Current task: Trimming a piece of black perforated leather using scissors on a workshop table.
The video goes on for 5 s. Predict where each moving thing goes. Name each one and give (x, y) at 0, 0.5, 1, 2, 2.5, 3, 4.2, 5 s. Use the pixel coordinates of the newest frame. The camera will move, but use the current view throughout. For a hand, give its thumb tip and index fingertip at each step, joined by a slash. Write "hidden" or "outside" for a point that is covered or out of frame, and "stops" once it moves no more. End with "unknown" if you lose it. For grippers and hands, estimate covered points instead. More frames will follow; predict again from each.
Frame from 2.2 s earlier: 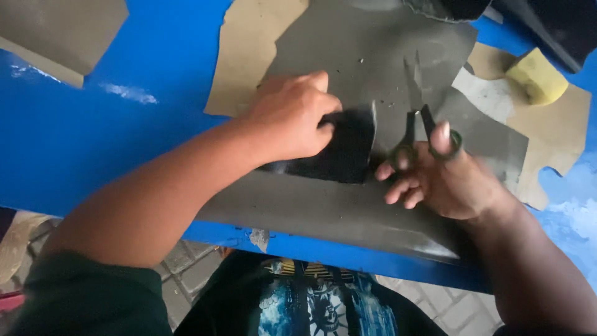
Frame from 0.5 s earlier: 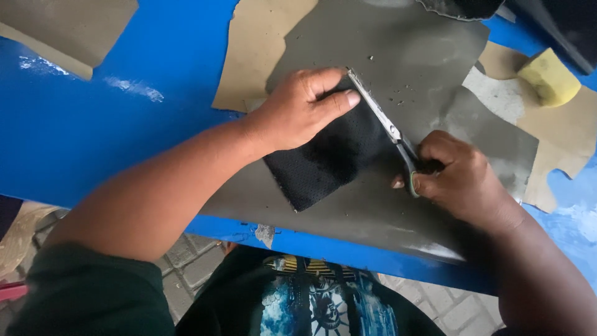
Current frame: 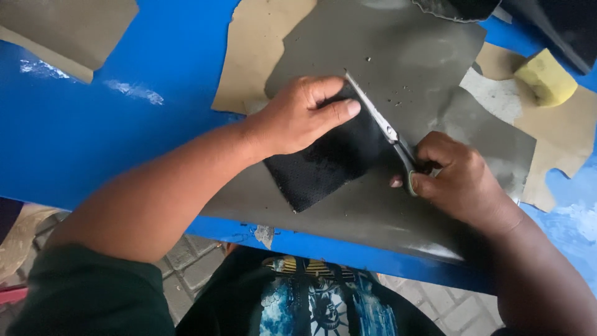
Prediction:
black perforated leather piece: (326, 154) (326, 155) (322, 158) (324, 155) (323, 154) (326, 153) (326, 155) (295, 162)
scissors with dark handles: (392, 136) (388, 137) (386, 141) (392, 138) (387, 136) (385, 133) (391, 130) (388, 114)
left hand: (356, 106)/(333, 118) (357, 108)/(344, 120) (359, 121)/(363, 119) (357, 111)/(359, 109) (351, 107)/(354, 107) (354, 108)/(351, 110) (356, 116)/(352, 115) (331, 105)/(316, 87)
right hand: (399, 182)/(427, 176) (392, 186)/(425, 175) (390, 190)/(417, 172) (403, 188)/(427, 168) (398, 182)/(424, 168) (392, 176)/(428, 171) (391, 184)/(417, 174) (415, 153)/(435, 151)

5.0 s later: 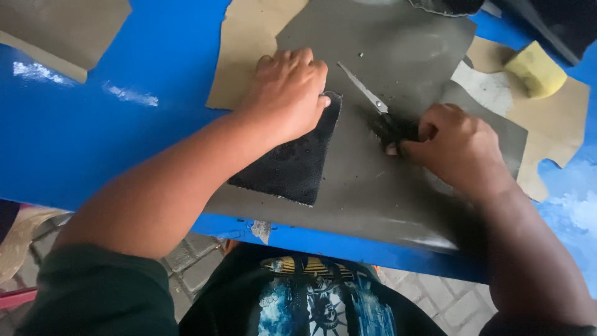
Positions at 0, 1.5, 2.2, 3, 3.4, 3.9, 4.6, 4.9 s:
black perforated leather piece: (291, 159) (338, 147) (340, 150) (338, 152) (340, 152) (339, 147) stops
scissors with dark handles: (382, 109) (382, 129) (380, 129) (374, 128) (378, 128) (375, 129) (374, 132) (383, 123)
left hand: (325, 101)/(310, 83) (345, 92)/(339, 102) (346, 94)/(354, 98) (345, 96)/(339, 108) (346, 99)/(337, 112) (348, 103)/(352, 99) (350, 97)/(344, 96) (339, 99)/(334, 95)
right hand: (410, 147)/(429, 145) (388, 183)/(412, 163) (384, 179)/(399, 160) (376, 169)/(398, 157) (382, 174)/(401, 161) (379, 178)/(404, 163) (378, 173)/(398, 157) (386, 167)/(401, 157)

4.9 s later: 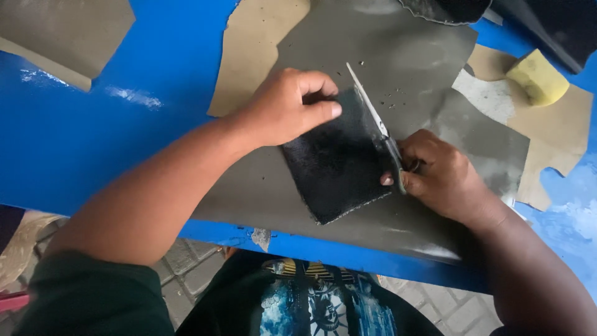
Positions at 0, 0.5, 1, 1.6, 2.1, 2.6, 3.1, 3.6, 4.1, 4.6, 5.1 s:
black perforated leather piece: (336, 155) (333, 157) (334, 141) (335, 149) (334, 157) (329, 158) (330, 153) (329, 157) (329, 170) (328, 150) (312, 135)
scissors with dark handles: (383, 132) (384, 132) (395, 140) (391, 141) (381, 144) (377, 147) (377, 142) (373, 147) (368, 147) (392, 153) (403, 154)
left hand: (339, 108)/(335, 104) (337, 128)/(327, 124) (336, 106)/(334, 102) (338, 106)/(338, 109) (342, 108)/(342, 113) (340, 115)/(335, 122) (337, 104)/(310, 114) (339, 114)/(337, 122) (351, 155)/(345, 141) (340, 113)/(344, 113) (318, 96)/(327, 93)
right hand: (387, 175)/(402, 165) (393, 185)/(411, 162) (411, 192)/(414, 163) (407, 193)/(412, 169) (393, 194)/(417, 179) (387, 194)/(414, 184) (387, 194)/(410, 181) (380, 196)/(405, 185) (374, 195)/(389, 176) (410, 207)/(414, 178) (422, 203)/(417, 173)

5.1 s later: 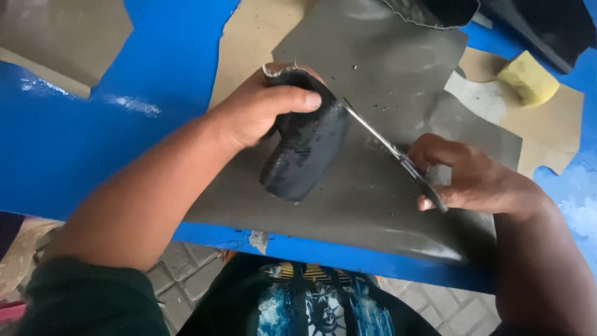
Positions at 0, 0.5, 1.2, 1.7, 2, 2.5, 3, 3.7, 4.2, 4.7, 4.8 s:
black perforated leather piece: (308, 138) (311, 134) (324, 138) (326, 148) (326, 148) (328, 166) (327, 168) (316, 130) (321, 133) (338, 159) (327, 149)
scissors with dark handles: (399, 156) (396, 155) (386, 148) (384, 150) (384, 152) (375, 151) (373, 148) (391, 151) (381, 146) (380, 145) (390, 123)
left hand: (313, 100)/(322, 98) (322, 112)/(334, 86) (330, 119)/(347, 63) (337, 132)/(351, 58) (339, 132)/(354, 74) (339, 149)/(366, 100) (340, 152)/(369, 112) (325, 109)/(341, 69) (328, 113)/(342, 52) (341, 104)/(359, 74) (325, 86)/(342, 76)
right hand: (418, 204)/(413, 175) (412, 202)/(413, 178) (401, 197)/(407, 182) (399, 198)/(401, 175) (400, 202)/(403, 180) (388, 201)/(404, 183) (386, 195)/(399, 182) (407, 202)/(416, 180) (394, 196)/(411, 184) (389, 193)/(409, 184) (396, 178)/(405, 164)

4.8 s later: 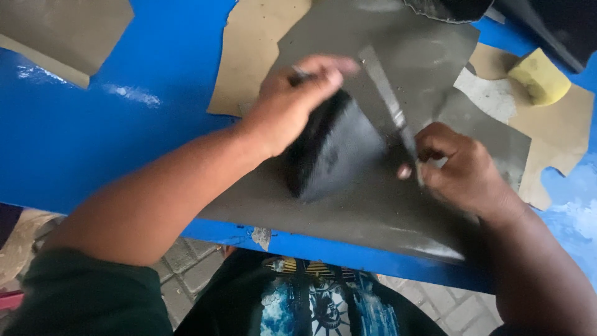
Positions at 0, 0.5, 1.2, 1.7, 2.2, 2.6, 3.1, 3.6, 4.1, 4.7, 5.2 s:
black perforated leather piece: (334, 145) (268, 135) (295, 136) (299, 139) (298, 129) (301, 130) (310, 145) (313, 153) (311, 157) (308, 168) (309, 168)
scissors with dark handles: (398, 119) (390, 122) (402, 135) (398, 147) (395, 150) (394, 147) (391, 148) (388, 148) (379, 146) (371, 151) (372, 146)
left hand: (335, 79)/(351, 70) (263, 94)/(266, 85) (329, 101)/(316, 82) (330, 103)/(309, 83) (325, 90)/(305, 74) (315, 103)/(316, 90) (329, 118)/(331, 107) (332, 129)/(334, 119) (340, 118)/(337, 119) (347, 139)/(346, 140) (350, 132)/(352, 135)
right hand: (402, 175)/(412, 161) (400, 172)/(426, 163) (408, 187)/(411, 159) (414, 196)/(414, 171) (410, 197)/(417, 185) (407, 196)/(420, 184) (402, 195)/(421, 184) (401, 196)/(420, 183) (389, 196)/(417, 184) (382, 202)/(408, 186) (383, 195)/(395, 179)

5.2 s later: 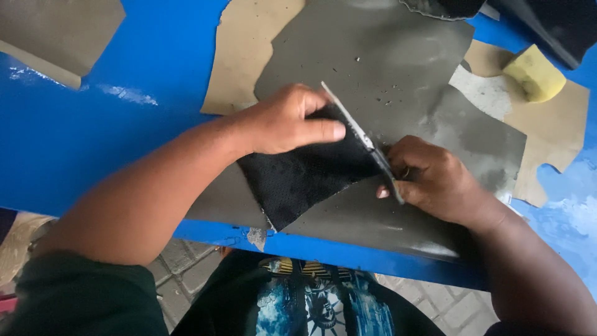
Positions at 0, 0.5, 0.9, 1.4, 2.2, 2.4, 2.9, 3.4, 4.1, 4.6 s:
black perforated leather piece: (304, 168) (307, 167) (307, 167) (306, 170) (305, 169) (304, 163) (297, 138) (330, 120) (339, 131) (340, 134)
scissors with dark handles: (368, 145) (372, 146) (372, 144) (371, 149) (368, 145) (371, 135) (382, 121) (398, 113) (384, 122) (385, 117)
left hand: (345, 131)/(348, 135) (341, 128)/(331, 136) (343, 124)/(306, 125) (343, 130)/(321, 138) (349, 119)/(326, 136) (336, 101)/(333, 103) (300, 101)/(288, 78) (324, 84)/(328, 66) (336, 97)/(331, 83) (341, 104)/(337, 90)
right hand: (380, 194)/(391, 178) (382, 197)/(402, 180) (378, 195)/(405, 184) (379, 203)/(398, 176) (376, 192)/(393, 175) (380, 178)/(396, 165) (388, 169)/(413, 159) (397, 168)/(416, 139) (389, 165)/(404, 144) (390, 156)/(405, 143)

